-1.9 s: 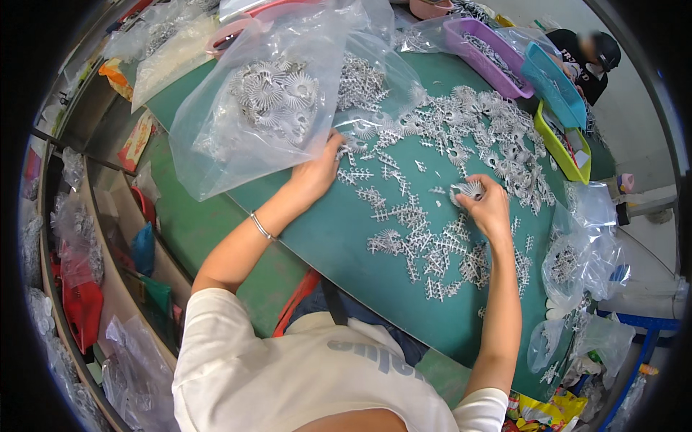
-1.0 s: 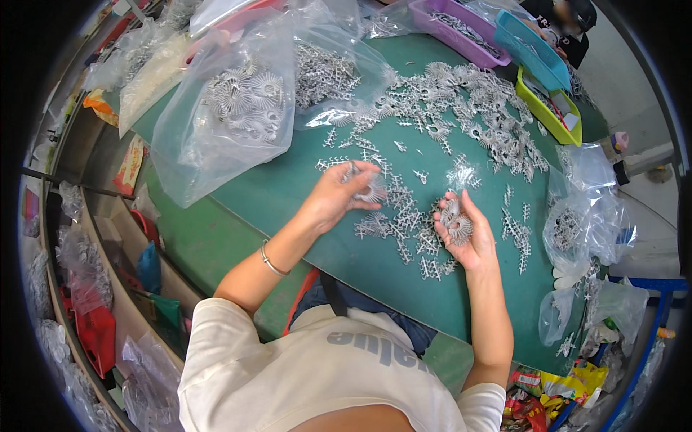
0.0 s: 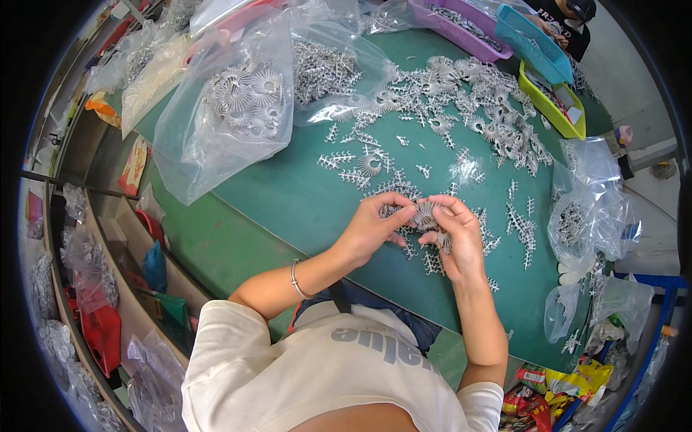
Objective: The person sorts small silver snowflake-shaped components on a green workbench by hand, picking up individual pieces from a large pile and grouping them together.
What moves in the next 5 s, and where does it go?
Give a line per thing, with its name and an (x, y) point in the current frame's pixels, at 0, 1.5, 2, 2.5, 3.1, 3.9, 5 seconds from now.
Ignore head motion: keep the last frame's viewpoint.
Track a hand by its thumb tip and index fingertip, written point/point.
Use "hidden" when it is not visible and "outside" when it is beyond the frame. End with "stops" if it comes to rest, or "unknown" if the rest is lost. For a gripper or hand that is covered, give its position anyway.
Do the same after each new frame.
clear plastic bag of silver fan-shaped pieces: (229, 110) (229, 110) (229, 110) (229, 110) (246, 105) (238, 112) (242, 101)
stack of silver fan-shaped pieces: (435, 227) (400, 222) (315, 219) (318, 214) hidden hidden hidden
left hand: (413, 210)/(416, 210) (400, 202)/(410, 184) (316, 194)/(315, 178) (323, 186)/(328, 175) (235, 96)/(232, 76) (372, 190)/(373, 187) (209, 90)/(209, 81)
right hand: (438, 205)/(431, 196) (386, 222)/(403, 179) (382, 162)/(382, 153) (418, 224)/(421, 203) (391, 231)/(396, 212) (456, 261)/(479, 236) (491, 256)/(496, 245)

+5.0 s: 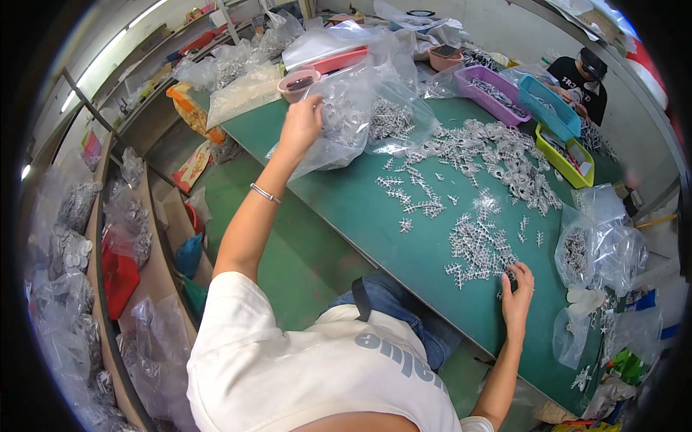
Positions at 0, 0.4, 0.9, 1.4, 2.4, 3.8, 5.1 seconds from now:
bunch of silver snowflake sprigs: hidden hidden hidden (521, 284) (509, 313) (543, 311) (539, 283)
left hand: (319, 106)/(318, 100) (467, 165)/(474, 146) (481, 217)/(489, 198) (439, 239)/(458, 227) (467, 260)/(492, 262) (503, 270)/(514, 270) (514, 280)/(527, 271)
right hand: (506, 276)/(510, 267) (520, 243)/(533, 228) (513, 223)/(523, 203) (511, 291)/(517, 279) (504, 309)/(510, 303) (538, 301)/(545, 303) (529, 281)/(544, 273)

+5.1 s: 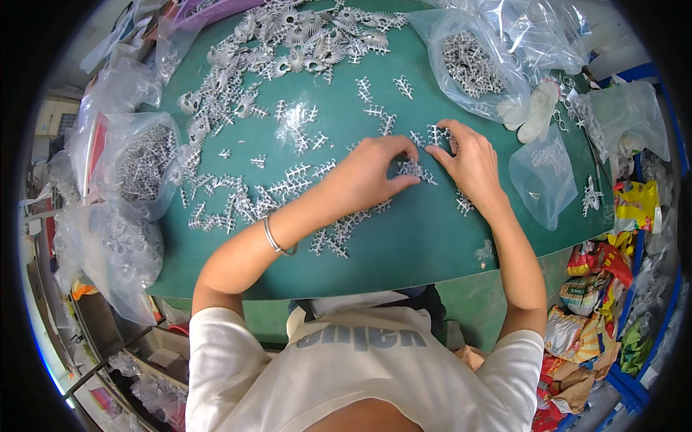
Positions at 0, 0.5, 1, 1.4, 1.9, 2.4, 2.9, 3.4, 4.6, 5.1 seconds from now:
bunch of silver snowflake sprigs: (450, 143) (475, 178) (469, 169) (429, 113) (437, 116) (414, 85) (489, 123) (474, 199) (466, 216) (470, 221)
bunch of silver snowflake sprigs: (409, 170) (397, 169) (389, 177) (377, 165) (331, 107) (369, 113) (413, 112) (363, 147) (398, 207) (397, 195)
left hand: (408, 179)/(417, 153) (399, 175)/(398, 153) (392, 185)/(384, 168) (387, 163)/(391, 169) (355, 102)/(361, 102) (370, 122)/(374, 104) (424, 119)/(415, 104) (383, 121)/(395, 120) (430, 201)/(423, 197) (414, 197)/(416, 190)
right hand: (434, 151)/(447, 126) (470, 152)/(458, 146) (454, 155)/(454, 151) (406, 121)/(407, 106) (417, 111)/(422, 108) (406, 86)/(418, 79) (484, 96)/(471, 81) (463, 197)/(473, 188) (458, 192)/(451, 191) (471, 188)/(462, 185)

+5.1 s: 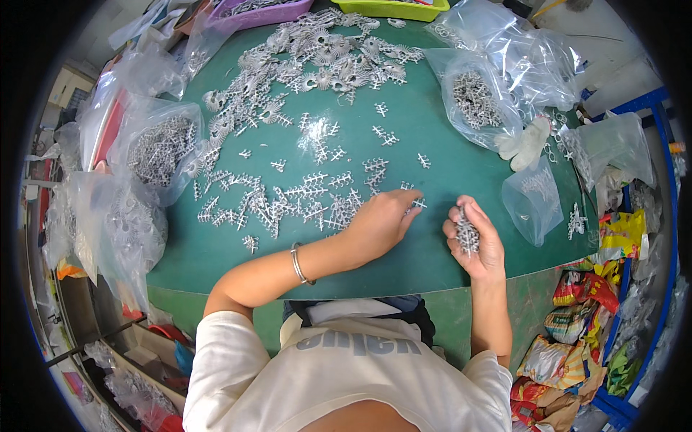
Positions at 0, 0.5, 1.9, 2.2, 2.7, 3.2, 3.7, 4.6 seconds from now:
bunch of silver snowflake sprigs: (466, 234) (380, 260) hidden hidden hidden hidden hidden hidden
bunch of silver snowflake sprigs: hidden hidden (422, 156) (416, 163) (405, 175) (380, 169) (384, 159) (351, 151)
bunch of silver snowflake sprigs: hidden hidden hidden hidden (311, 165) (302, 166) (292, 167) (282, 166)
left hand: (417, 212)/(419, 206) (371, 216)/(395, 229) (306, 196)/(304, 175) (318, 183)/(319, 173) (308, 167)/(317, 150) (307, 183)/(308, 167) (306, 177)/(310, 163) (302, 172)/(303, 168)
right hand: (468, 205)/(460, 203) (367, 270)/(371, 235) (417, 163)/(414, 149) (386, 168)/(386, 150) (384, 173)/(377, 162) (359, 178)/(363, 169) (364, 169)/(362, 161) (334, 163)/(335, 141)

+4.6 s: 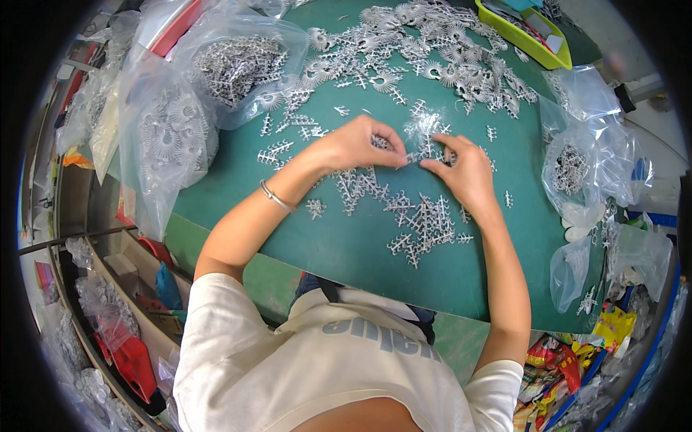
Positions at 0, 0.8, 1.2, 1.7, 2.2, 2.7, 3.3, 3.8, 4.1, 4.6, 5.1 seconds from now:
bunch of silver snowflake sprigs: (450, 158) (455, 191) (463, 211) (481, 205) (504, 228) (470, 213) (474, 213) (486, 210) (484, 205) (474, 233) (480, 244)
bunch of silver snowflake sprigs: (379, 141) (412, 190) (411, 186) (406, 181) hidden hidden (409, 198) (418, 204) (413, 197) (420, 221) (420, 204)
left hand: (400, 158)/(400, 153) (434, 165)/(440, 183) (434, 198)/(435, 187) (424, 188)/(431, 176) (411, 175)/(422, 160) (423, 207)/(425, 203) (423, 195)/(433, 194) (432, 199)/(436, 198) (422, 181)/(427, 177) (446, 195)/(450, 210) (446, 203)/(447, 196)
right hand: (429, 162)/(438, 141) (443, 180)/(446, 174) (447, 192)/(452, 188) (488, 176)/(478, 182) (496, 208)/(491, 204) (454, 205)/(456, 196) (454, 200)/(448, 202) (472, 197)/(470, 196) (474, 194)/(474, 192) (460, 215)/(460, 206) (458, 231)/(458, 215)

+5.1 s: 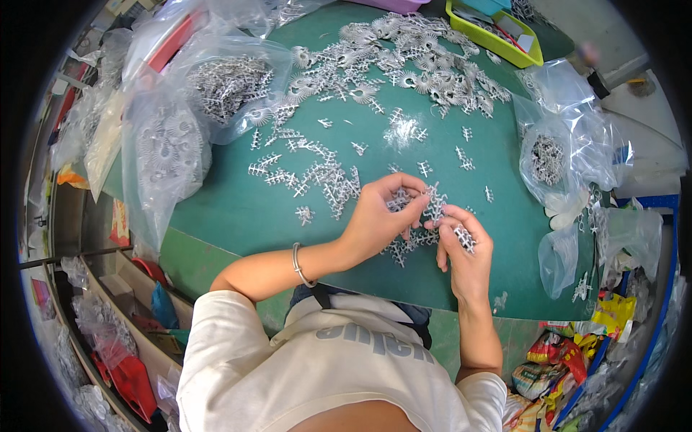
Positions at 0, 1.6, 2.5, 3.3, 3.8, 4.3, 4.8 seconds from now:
bunch of silver snowflake sprigs: (463, 237) (472, 237) (467, 233) (434, 219) (442, 268) (446, 235) (475, 241)
bunch of silver snowflake sprigs: (401, 202) (397, 215) (389, 221) (364, 265) (386, 268) (367, 270) (378, 266)
left hand: (426, 199)/(427, 193) (425, 217)/(428, 215) (399, 198)/(413, 201) (372, 235)/(385, 244) (392, 243)/(407, 241) (382, 254)/(393, 247) (399, 258)/(408, 246)
right hand: (440, 225)/(440, 211) (454, 228)/(447, 226) (475, 223)/(464, 211) (425, 216)/(431, 210) (423, 254)/(424, 244) (438, 227)/(444, 221) (462, 224)/(465, 227)

